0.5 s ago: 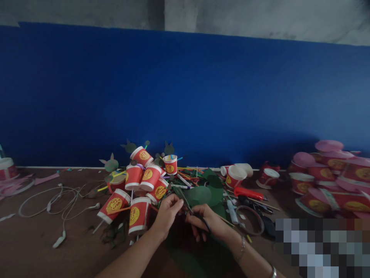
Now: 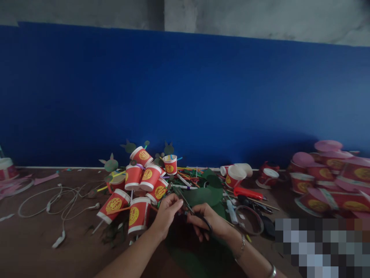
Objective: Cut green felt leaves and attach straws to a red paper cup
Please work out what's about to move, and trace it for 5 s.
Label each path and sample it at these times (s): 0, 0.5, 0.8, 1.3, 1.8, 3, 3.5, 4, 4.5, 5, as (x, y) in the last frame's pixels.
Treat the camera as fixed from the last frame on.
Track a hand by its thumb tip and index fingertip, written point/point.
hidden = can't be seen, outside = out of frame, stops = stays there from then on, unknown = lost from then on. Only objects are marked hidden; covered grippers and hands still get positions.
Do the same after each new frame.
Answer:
black-handled scissors: (192, 212) (192, 212) (193, 212) (193, 212) (193, 213) (199, 211) (211, 191) (207, 194) (192, 208) (190, 213)
small green felt piece: (194, 197) (194, 198) (194, 198) (195, 198) (195, 198) (204, 190) (194, 193) (189, 194) (171, 190) (172, 191)
left hand: (184, 200)/(180, 207) (182, 200)/(181, 209) (182, 200)/(181, 209) (182, 200)/(179, 209) (181, 201)/(179, 207) (185, 214)/(188, 212) (187, 204)/(185, 203) (188, 203)/(187, 203) (172, 192)/(170, 201) (175, 195)/(176, 206)
right hand: (187, 217)/(189, 224) (186, 218)/(187, 222) (186, 217)/(189, 222) (187, 218)/(191, 224) (187, 218)/(189, 223) (200, 210)/(201, 215) (204, 192)/(206, 197) (200, 193)/(202, 201) (184, 214)/(185, 214) (182, 216)/(185, 219)

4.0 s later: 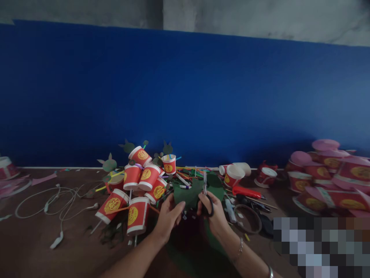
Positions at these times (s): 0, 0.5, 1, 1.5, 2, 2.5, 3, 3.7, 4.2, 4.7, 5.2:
black-handled scissors: (206, 193) (191, 208) (189, 212) (189, 212) (189, 211) (189, 214) (198, 199) (201, 198) (192, 206) (189, 212) (189, 212)
small green felt piece: (188, 194) (169, 189) (170, 191) (170, 191) (171, 191) (170, 194) (173, 201) (176, 198) (178, 196) stops
left hand: (186, 202)/(186, 202) (170, 191)/(168, 201) (174, 195)/(175, 205) (173, 195)/(176, 206) (173, 195)/(173, 192) (174, 196)/(179, 190) (180, 203)/(183, 194) (178, 203)/(179, 192) (177, 196)/(175, 201) (178, 198)/(176, 207) (179, 198)/(175, 207)
right hand: (198, 193)/(201, 200) (182, 213)/(184, 213) (181, 215)/(184, 219) (180, 215)/(184, 219) (181, 213)/(183, 220) (179, 216)/(183, 222) (191, 199)/(194, 203) (194, 198)/(196, 204) (185, 211)/(186, 212) (181, 217)/(184, 220) (181, 215)/(184, 219)

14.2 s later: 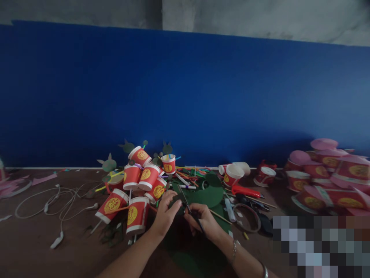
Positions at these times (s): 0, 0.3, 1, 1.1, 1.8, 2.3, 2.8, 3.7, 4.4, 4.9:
left hand: (180, 200)/(180, 200) (178, 197)/(175, 206) (178, 197)/(176, 205) stops

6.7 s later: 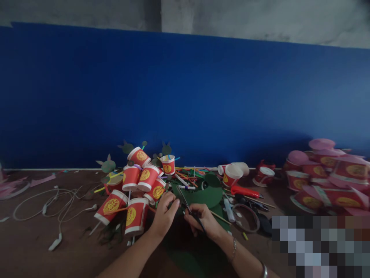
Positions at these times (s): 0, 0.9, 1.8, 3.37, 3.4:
black-handled scissors: (190, 212) (190, 212) (198, 203) (186, 213) (186, 212)
small green felt piece: (178, 202) (177, 202) (182, 214) hidden hidden
large green felt sheet with cutouts: (209, 195) (209, 195) (209, 195) (201, 195) (200, 195)
left hand: (178, 199)/(176, 208) (178, 200)/(176, 208) (185, 218)/(183, 225) unknown
right hand: (183, 217)/(187, 220) (182, 219)/(186, 221) (190, 202)/(192, 202) (179, 222)/(181, 222) (179, 221)/(181, 222)

